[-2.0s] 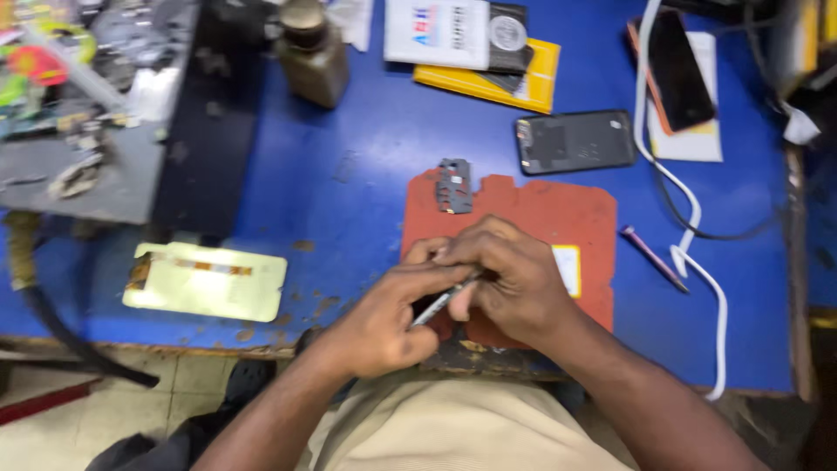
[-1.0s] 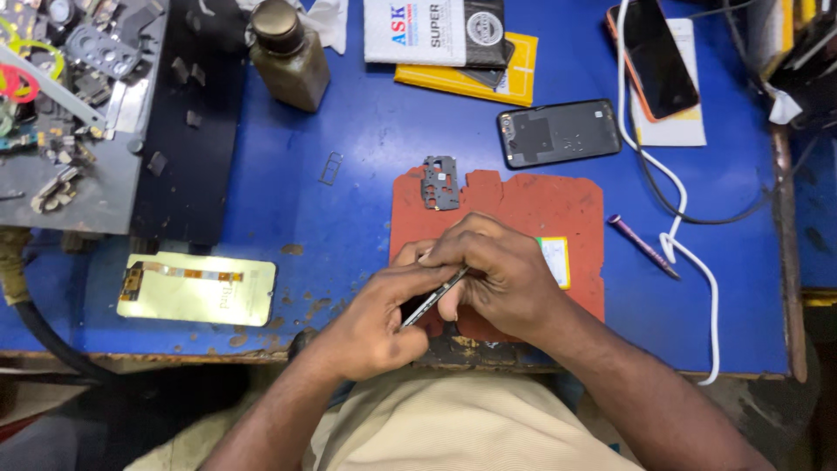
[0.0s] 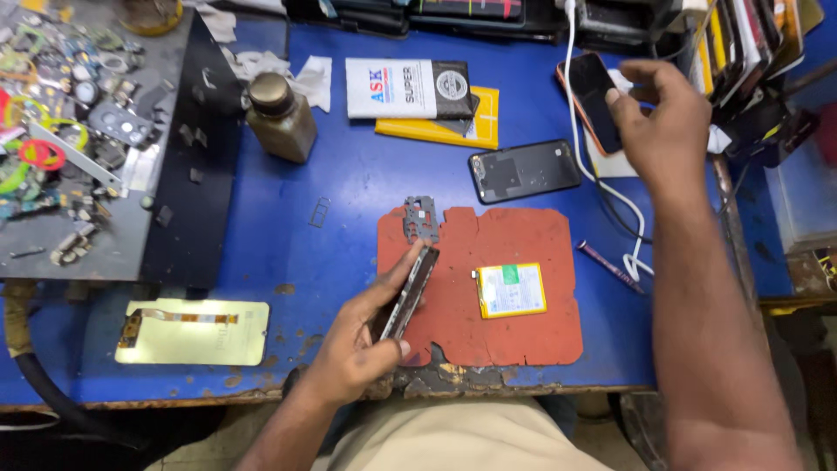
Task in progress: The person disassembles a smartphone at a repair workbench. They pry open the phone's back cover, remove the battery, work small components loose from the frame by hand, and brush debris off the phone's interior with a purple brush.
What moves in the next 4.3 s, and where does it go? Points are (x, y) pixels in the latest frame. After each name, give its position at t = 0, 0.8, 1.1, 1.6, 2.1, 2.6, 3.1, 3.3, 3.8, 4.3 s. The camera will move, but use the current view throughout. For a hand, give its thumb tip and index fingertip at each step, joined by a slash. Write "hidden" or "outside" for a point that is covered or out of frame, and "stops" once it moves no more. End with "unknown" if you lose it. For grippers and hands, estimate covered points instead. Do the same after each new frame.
black phone chassis frame: (407, 301) (409, 289) (405, 284) (401, 289) (400, 288) (399, 285) (400, 285) (400, 284) (403, 282) (365, 294)
smartphone in orange case: (591, 102) (641, 72) (540, 59) (412, 63) (360, 56) (326, 78) (338, 63) (360, 58) (398, 63) (646, 102)
left hand: (394, 352)/(415, 252) (398, 340)/(416, 240) (401, 340)/(416, 235) (396, 344)/(410, 238) (394, 340)/(408, 234) (395, 336)/(407, 233) (394, 338)/(409, 234) (393, 339)/(410, 233) (397, 337)/(407, 235) (317, 272)/(353, 210)
right hand: (600, 91)/(613, 58) (720, 84)/(592, 70) (613, 69)/(497, 65) (436, 80)/(409, 47) (442, 38)/(345, 20) (372, 93)/(299, 56) (351, 162)/(321, 60) (397, 79)/(337, 64) (452, 64)/(370, 64) (647, 102)/(650, 83)

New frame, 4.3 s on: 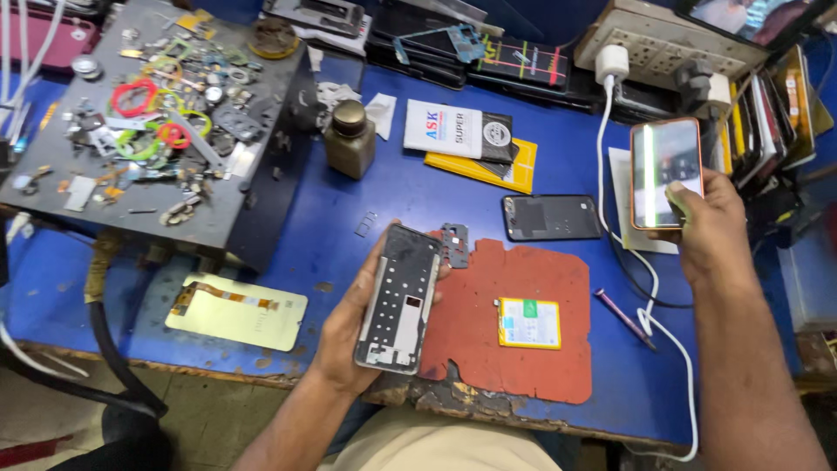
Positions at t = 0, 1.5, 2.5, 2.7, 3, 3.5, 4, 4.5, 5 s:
black phone chassis frame: (399, 298) (438, 250) (428, 253) (455, 263) (459, 292) (453, 314) (448, 323) stops
smartphone in orange case: (667, 173) (649, 199) stops
left hand: (364, 270)/(398, 224) (442, 268)/(410, 198) (413, 249)/(400, 210) (377, 241)/(386, 225) (411, 319)/(473, 250) (431, 374)/(469, 280) (423, 377)/(456, 294) (424, 383)/(452, 295) (424, 383)/(451, 300)
right hand: (668, 173)/(672, 157) (455, 319)/(468, 274) (444, 301)/(454, 279) (478, 287)/(486, 254) (484, 279)/(485, 255) (434, 339)/(444, 276) (427, 349)/(445, 291) stops

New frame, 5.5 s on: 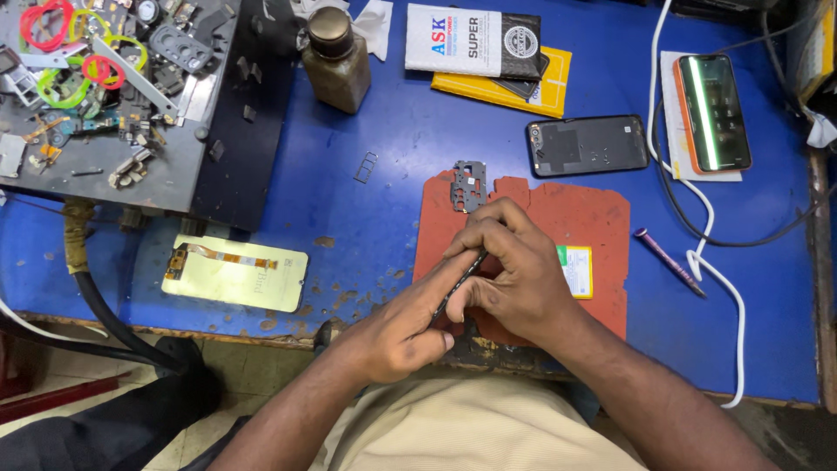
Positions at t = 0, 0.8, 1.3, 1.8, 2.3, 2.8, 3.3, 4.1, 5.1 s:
left hand: (440, 344)/(470, 247) (435, 346)/(460, 252) (432, 350)/(465, 254) (428, 352)/(479, 245) (431, 345)/(480, 245) (436, 338)/(475, 253) (440, 326)/(470, 254) (437, 338)/(467, 259) (439, 341)/(472, 258)
right hand: (440, 304)/(456, 248) (449, 294)/(456, 250) (453, 274)/(460, 247) (476, 267)/(466, 242) (467, 261)/(466, 242) (454, 286)/(466, 250) (439, 314)/(457, 249) (440, 310)/(454, 252) (455, 290)/(464, 255)

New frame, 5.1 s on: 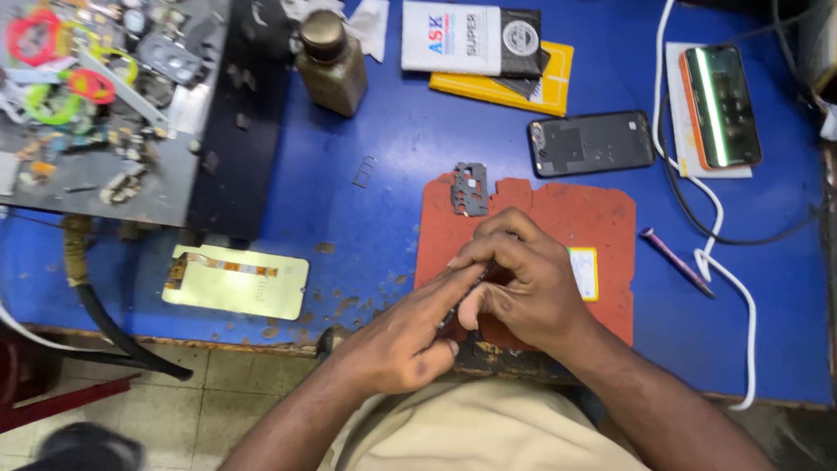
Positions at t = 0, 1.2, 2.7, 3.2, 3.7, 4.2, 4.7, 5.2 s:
black phone chassis frame: (464, 298) (494, 269) (477, 199) (493, 198) (461, 205) (486, 211) (496, 206) (439, 243)
left hand: (442, 347)/(474, 262) (496, 303)/(511, 238) (466, 198)/(451, 110) (477, 198)/(463, 109) (433, 173)/(409, 109) (473, 187)/(464, 129) (480, 186)/(459, 130) (416, 252)/(452, 130)
right hand: (457, 297)/(466, 260) (487, 244)/(465, 215) (488, 290)/(516, 215) (505, 287)/(532, 210) (496, 306)/(536, 198) (479, 327)/(502, 212) (487, 301)/(512, 205) (455, 316)/(471, 230)

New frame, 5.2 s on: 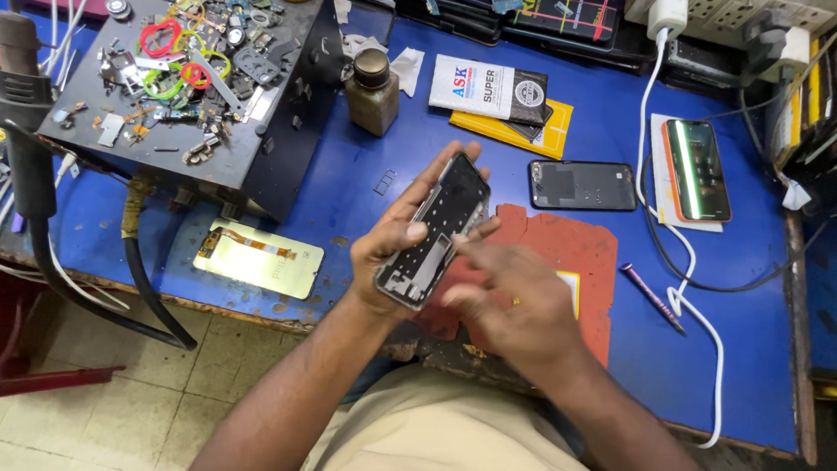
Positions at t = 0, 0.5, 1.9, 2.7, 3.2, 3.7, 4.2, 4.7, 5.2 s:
black phone chassis frame: (434, 232) (451, 292) (467, 298) (472, 305) (468, 302) (463, 303) (401, 265) (407, 273) (478, 266)
yellow-edged phone battery: (566, 293) (566, 293) (566, 293) (566, 293) (566, 293) (566, 293) (566, 293) (547, 293) (635, 238)
left hand: (415, 229)/(456, 147) (439, 288)/(502, 253) (451, 323)/(510, 269) (454, 336)/(514, 278) (451, 331)/(509, 274) (448, 333)/(505, 273) (383, 236)/(422, 181) (385, 209)/(419, 195) (461, 285)/(447, 222)
right hand: (440, 303)/(462, 229) (455, 286)/(473, 235) (478, 281)/(490, 249) (486, 291)/(489, 259) (480, 292)/(488, 257) (474, 289)/(480, 254) (557, 282)/(565, 228) (546, 324)/(547, 266) (644, 240)/(647, 211)

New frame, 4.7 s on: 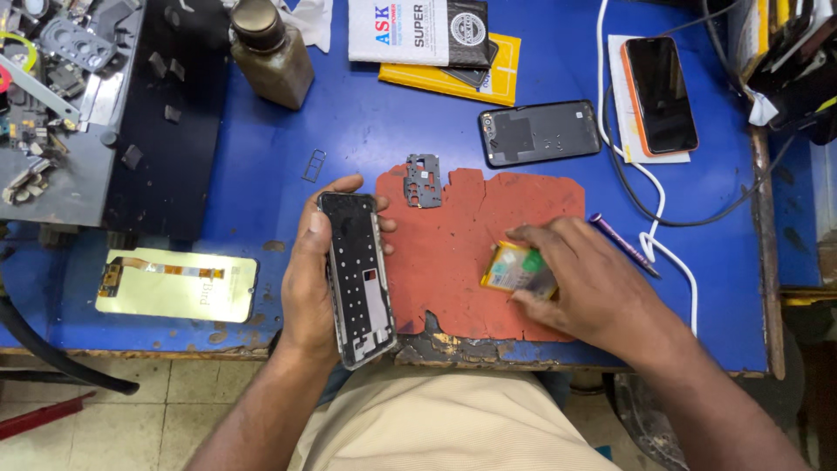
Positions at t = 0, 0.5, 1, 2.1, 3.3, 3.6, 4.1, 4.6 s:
black phone chassis frame: (357, 279) (436, 262) (489, 268) (478, 277) (484, 269) (476, 264) stops
yellow-edged phone battery: (518, 270) (605, 186) (597, 184) stops
thin dark scraping tool: hidden hidden hidden outside (451, 289) (438, 283) (433, 286) (430, 292)
left hand: (314, 211)/(356, 180) (419, 288)/(392, 213) (429, 309)/(391, 214) outside (430, 313)/(420, 211) (427, 310)/(413, 208) stops
right hand: (521, 297)/(515, 235) (614, 186)/(615, 153) (479, 316)/(477, 240) (494, 307)/(496, 246) (463, 296)/(453, 272) (453, 290)/(447, 271) (444, 293)/(440, 274) (439, 296)/(436, 281)

